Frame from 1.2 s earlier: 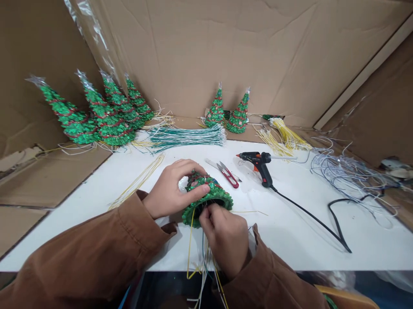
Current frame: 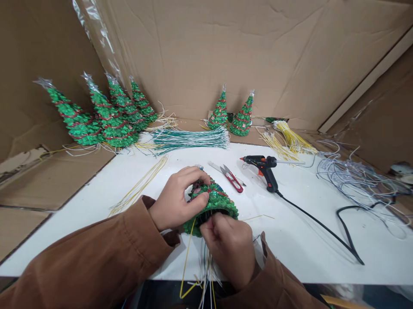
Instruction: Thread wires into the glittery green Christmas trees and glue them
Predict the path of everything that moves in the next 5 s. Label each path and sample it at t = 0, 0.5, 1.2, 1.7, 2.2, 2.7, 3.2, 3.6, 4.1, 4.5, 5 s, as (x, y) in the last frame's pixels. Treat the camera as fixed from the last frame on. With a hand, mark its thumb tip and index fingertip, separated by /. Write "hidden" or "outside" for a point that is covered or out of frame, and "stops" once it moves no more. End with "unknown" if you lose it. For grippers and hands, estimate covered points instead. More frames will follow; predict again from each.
right hand: (214, 218)/(210, 233) (212, 219)/(209, 235) (212, 220)/(208, 234) (211, 219)/(207, 234) (208, 220)/(206, 232) (207, 221)/(206, 234) (205, 227)/(202, 239) (205, 227)/(202, 236) (205, 228)/(201, 238) (206, 228)/(203, 238) (205, 226)/(204, 234)

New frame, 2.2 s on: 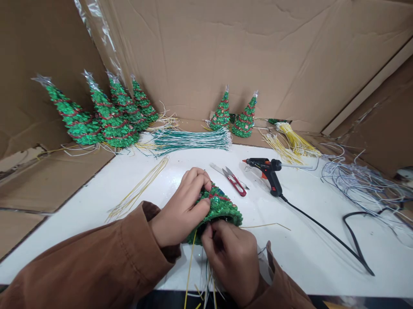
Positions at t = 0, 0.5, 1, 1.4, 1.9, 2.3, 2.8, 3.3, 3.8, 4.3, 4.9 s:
left hand: (205, 200)/(211, 197) (205, 200)/(210, 197) (208, 203)/(212, 200) (206, 202)/(212, 199) (205, 202)/(211, 199) (206, 201)/(212, 199) (207, 203)/(213, 198) (207, 203)/(212, 197) (207, 202)/(212, 195) (206, 191)/(213, 192) (213, 190)/(208, 194)
right hand: (211, 225)/(209, 238) (210, 227)/(209, 240) (209, 234)/(205, 246) (208, 234)/(205, 244) (209, 235)/(205, 246) (210, 235)/(206, 246) (208, 232)/(206, 241) (209, 229)/(207, 240) (209, 229)/(207, 237) (210, 229)/(207, 236) (209, 229)/(208, 244)

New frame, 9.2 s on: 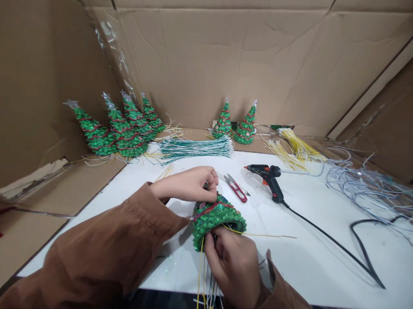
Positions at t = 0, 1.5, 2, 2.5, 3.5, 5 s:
glittery green Christmas tree: (216, 214) (214, 212) (214, 211) (210, 211) (204, 211) (203, 191)
left hand: (213, 197)/(212, 202) (210, 176)/(202, 185) (216, 183)/(198, 198) (212, 170)/(203, 173) (204, 169)/(192, 176) (201, 168)/(203, 157)
right hand: (210, 234)/(209, 246) (210, 233)/(209, 247) (219, 251)/(212, 254) (259, 259)/(257, 240) (223, 218)/(213, 216) (219, 214)/(225, 171)

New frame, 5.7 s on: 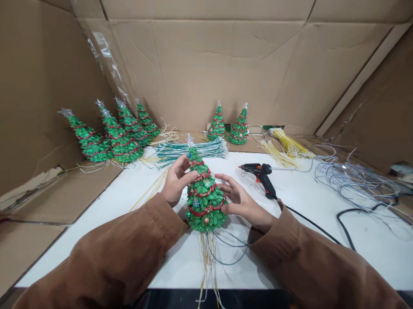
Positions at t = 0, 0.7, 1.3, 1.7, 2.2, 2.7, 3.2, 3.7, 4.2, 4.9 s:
single yellow wire: hidden hidden hidden hidden hidden (245, 185) (267, 187) (286, 195) (289, 188) (271, 169)
left hand: (200, 172)/(198, 160) (189, 155)/(192, 150) (168, 176)/(167, 176) (162, 170)/(162, 172) (184, 175)/(186, 182) (212, 190)/(212, 191) (218, 196)/(216, 198) (222, 204)/(219, 203) (210, 190)/(201, 159) (207, 171)/(210, 179)
right hand: (219, 211)/(215, 177) (211, 222)/(213, 175) (208, 223)/(213, 175) (208, 223)/(213, 175) (230, 201)/(230, 187) unknown

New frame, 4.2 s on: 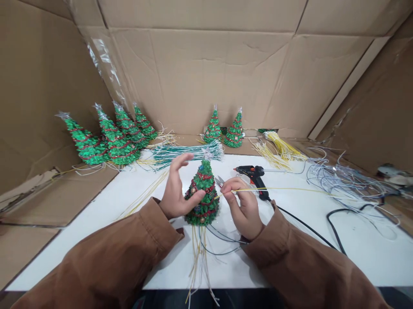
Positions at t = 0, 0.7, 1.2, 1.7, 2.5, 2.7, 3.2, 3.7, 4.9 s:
glittery green Christmas tree: (203, 195) (201, 197) (203, 197) (196, 191) (196, 187) (196, 187) (186, 185) (191, 191) hidden
single yellow wire: (277, 189) (261, 171) (275, 200) (264, 225) (187, 158) (193, 154) (199, 203) (188, 245) hidden
left hand: (204, 192)/(196, 162) (201, 174)/(205, 182) (203, 174)/(205, 180) (192, 168)/(200, 178) (187, 170)/(196, 179) (187, 170)/(195, 177) (179, 163)/(189, 169) (187, 166)/(195, 175) unknown
right hand: (228, 193)/(223, 197) (223, 198)/(218, 201) (220, 199)/(214, 202) (217, 192)/(216, 182) (201, 187)/(203, 200) (202, 192)/(202, 203) (200, 227)/(208, 237) (217, 214)/(220, 222) (215, 187)/(214, 191)

